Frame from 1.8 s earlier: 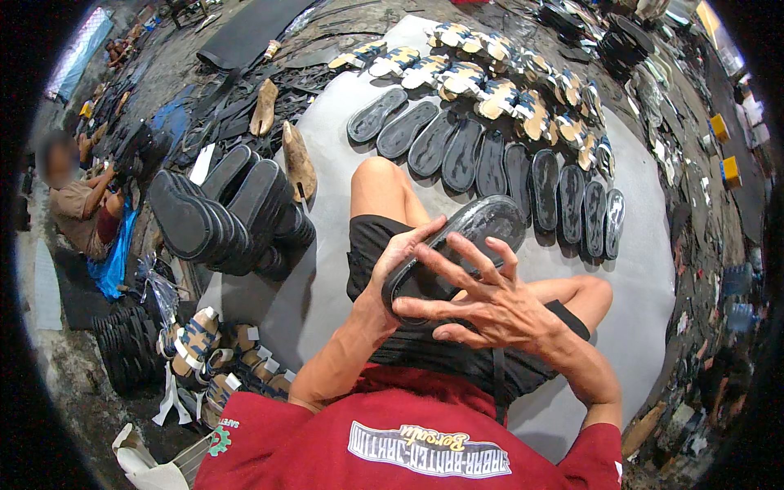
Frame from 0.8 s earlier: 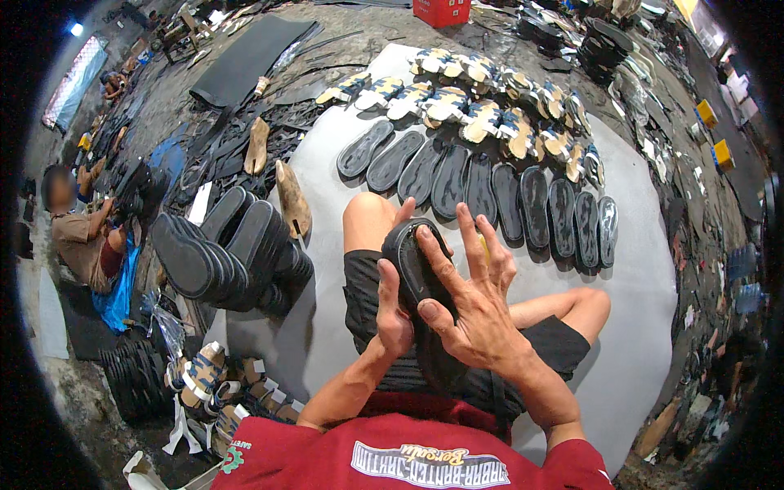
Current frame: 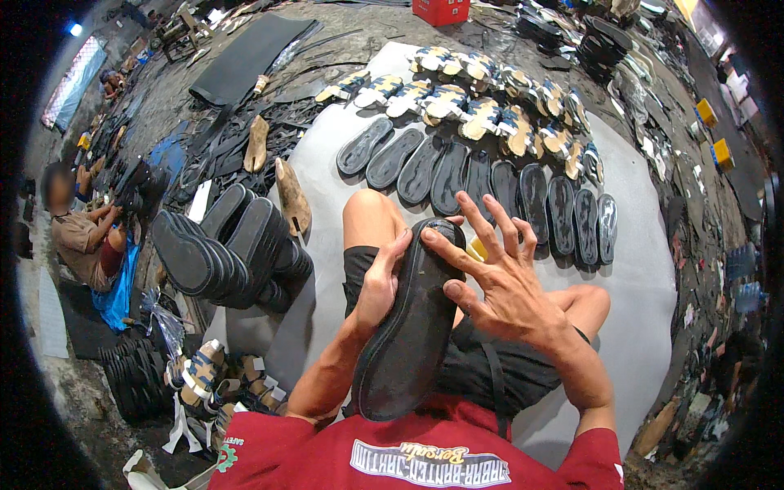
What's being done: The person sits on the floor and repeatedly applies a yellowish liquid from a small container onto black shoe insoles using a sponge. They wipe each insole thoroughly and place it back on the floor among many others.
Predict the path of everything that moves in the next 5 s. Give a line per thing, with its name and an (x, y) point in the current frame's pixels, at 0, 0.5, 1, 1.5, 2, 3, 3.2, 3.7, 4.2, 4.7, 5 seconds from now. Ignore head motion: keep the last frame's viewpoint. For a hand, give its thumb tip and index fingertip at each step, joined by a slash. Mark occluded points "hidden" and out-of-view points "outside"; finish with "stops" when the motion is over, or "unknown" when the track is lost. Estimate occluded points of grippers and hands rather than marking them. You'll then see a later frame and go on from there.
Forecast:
black insole: (410, 321) (403, 315) (407, 302) (407, 275) (428, 277) (428, 277) (428, 275) (434, 274) (419, 273) (420, 266) (418, 267)
left hand: (400, 230)/(452, 221) (397, 218)/(444, 207) (363, 260)/(401, 253) (378, 256)/(422, 254) (397, 256)/(438, 248) (406, 252)/(437, 247) (406, 250)/(439, 244) (405, 257)/(434, 247) (398, 248)/(433, 247) stops
right hand: (443, 288)/(426, 241) (431, 335)/(404, 293) (497, 258)/(491, 249) (518, 255)/(503, 253) (448, 302)/(443, 256) (438, 308)/(425, 266) (433, 320)/(417, 276) (422, 356)/(395, 323) (467, 308)/(450, 268) (431, 336)/(408, 310) (437, 308)/(425, 271)

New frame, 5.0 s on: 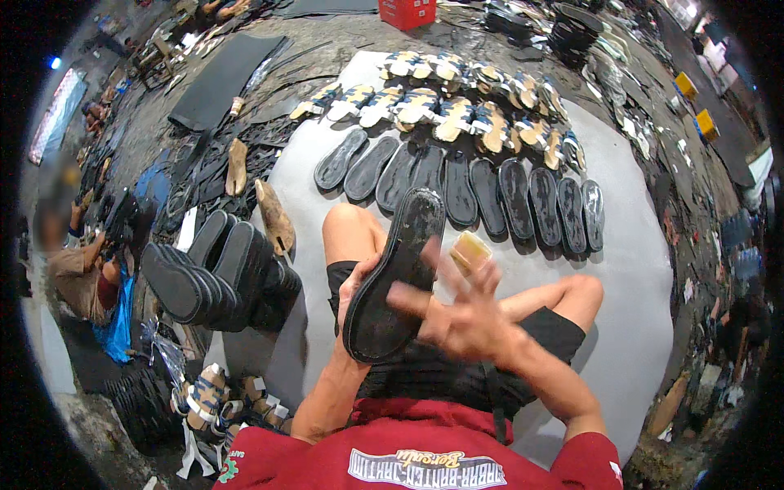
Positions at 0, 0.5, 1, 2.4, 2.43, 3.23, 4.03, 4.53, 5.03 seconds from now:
black insole: (397, 277) (400, 303) (418, 241) (508, 197) stops
stack of black insoles: (196, 292) (196, 292) (196, 292) (196, 292) (196, 292) (189, 284) (307, 363) (313, 343) (320, 347)
black insole: (170, 282) (170, 282) (170, 282) (170, 282) (170, 282) (169, 280) (299, 360) (312, 335) (281, 332)
left hand: (374, 260)/(407, 254) (388, 299)/(404, 273) (369, 237)/(405, 235) (354, 257)/(380, 242) (352, 258)/(378, 243) (191, 291)/(212, 294) (285, 336)/(306, 303) (314, 329)/(282, 309) (308, 344)/(260, 328)
right hand: (421, 316)/(404, 281) (446, 307)/(410, 285) (457, 285)/(447, 233) (484, 225)/(500, 193) (488, 230)/(504, 198) (527, 245)/(547, 217) (499, 256)/(507, 233) (487, 268)/(491, 249) (465, 264)/(465, 248)

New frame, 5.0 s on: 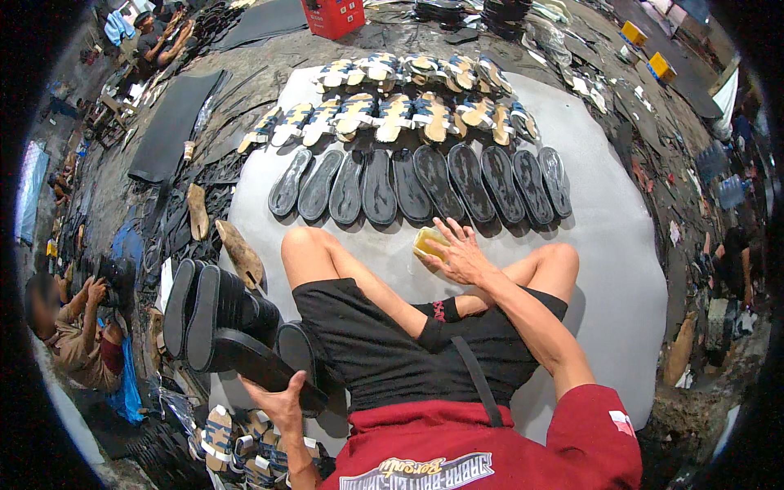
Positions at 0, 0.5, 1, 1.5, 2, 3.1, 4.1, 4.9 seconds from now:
black insole: (263, 365) (314, 326) (355, 312) (354, 309) (368, 320) (358, 349) (355, 330) (321, 306)
left hand: (294, 371)/(247, 364) (261, 313)/(315, 280) (317, 307)/(352, 273) (344, 318)/(342, 267) (332, 305)/(362, 272) (326, 278)/(375, 264) (304, 269)/(356, 252) (289, 290)/(330, 264)
right hand: (431, 260)/(430, 244) (464, 239)/(448, 250) (378, 301)/(362, 249) (365, 321)/(365, 252) (366, 308)/(354, 251) (389, 320)/(359, 281) (382, 375)/(347, 343) (444, 251)/(436, 242)

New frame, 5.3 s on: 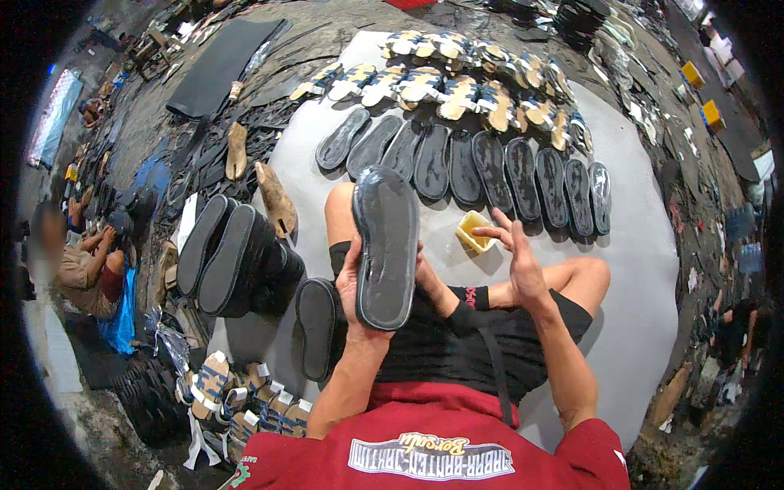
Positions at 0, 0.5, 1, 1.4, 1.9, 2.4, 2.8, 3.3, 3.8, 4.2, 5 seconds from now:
black insole: (386, 249) (398, 244) (410, 254) (410, 255) (415, 258) (424, 256) (426, 274) (355, 293) (379, 284) (419, 291) (415, 313)
left hand: (354, 240)/(399, 227) (370, 235)/(402, 220) (381, 240)/(412, 225) (380, 237)/(411, 227) (375, 251)/(415, 228) (402, 234)/(437, 232) (361, 290)/(404, 254) (284, 250)/(328, 222) (306, 241)/(352, 222) (353, 246)/(374, 209) (371, 239)/(407, 210)
right hand: (516, 228)/(485, 226) (419, 340)/(409, 289) (421, 307)/(404, 262) (416, 321)/(394, 281) (414, 338)/(384, 302) (438, 347)/(401, 328) (430, 326)/(427, 220) (473, 245)/(480, 225) (504, 236)/(491, 246) (432, 275)/(410, 215) (421, 276)/(400, 229)

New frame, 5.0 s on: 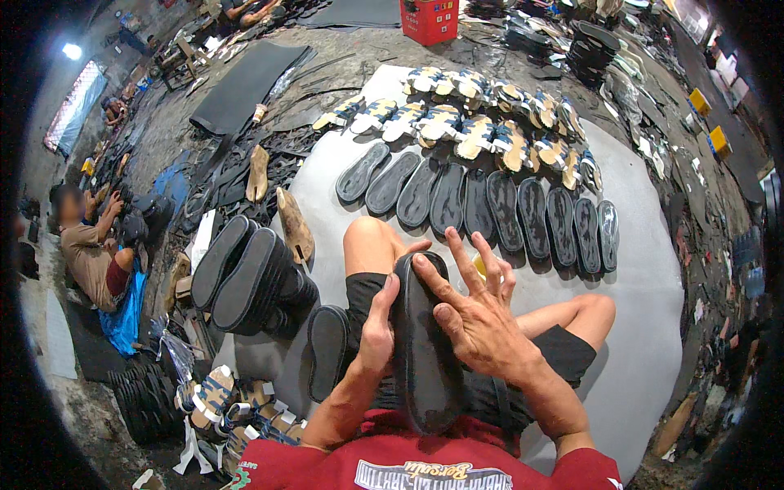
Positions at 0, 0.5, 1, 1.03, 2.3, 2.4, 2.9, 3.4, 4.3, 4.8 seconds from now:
black insole: (426, 343) (409, 349) (405, 321) (401, 318) (427, 301) (419, 297) (416, 312) (412, 310) (412, 302) (424, 292)
left hand: (389, 273)/(423, 247) (391, 263)/(433, 256) (380, 243)/(420, 230) (373, 240)/(417, 227) (386, 286)/(428, 273) (384, 285)/(427, 272) (390, 288)/(432, 279) (392, 286)/(429, 279) (393, 272)/(427, 268) (392, 271)/(430, 269)
right hand: (433, 309)/(416, 265) (442, 311)/(419, 279) (423, 370)/(392, 340) (426, 369)/(396, 335) (438, 314)/(430, 273) (432, 334)/(421, 295) (436, 316)/(425, 279) (424, 339)/(405, 306) (442, 345)/(419, 319) (438, 323)/(423, 290)

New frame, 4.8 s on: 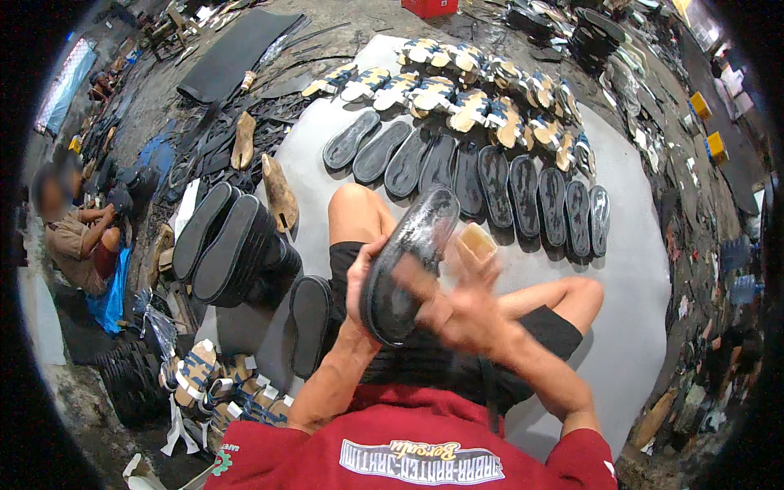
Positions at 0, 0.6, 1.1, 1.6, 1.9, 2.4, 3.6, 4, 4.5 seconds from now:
black insole: (410, 265) (438, 225) (459, 171) (467, 174) stops
black insole: (309, 322) (309, 322) (309, 322) (309, 322) (309, 322) (307, 309) (428, 279) (438, 277) (441, 301)
left hand: (375, 242)/(416, 241) (382, 214)/(420, 210) (428, 168)/(437, 161) (431, 164)/(437, 162) (430, 161)/(421, 148) (327, 328)/(276, 310) (390, 276)/(408, 240) (419, 268)/(420, 219) (404, 250)/(441, 237)
right hand: (423, 297)/(408, 262) (442, 299)/(420, 273) (571, 317)/(553, 299) (565, 306)/(547, 292) (551, 295)/(537, 283) (468, 257)/(470, 241) (461, 283)/(447, 225) (442, 273)/(449, 211) (447, 265)/(445, 209)

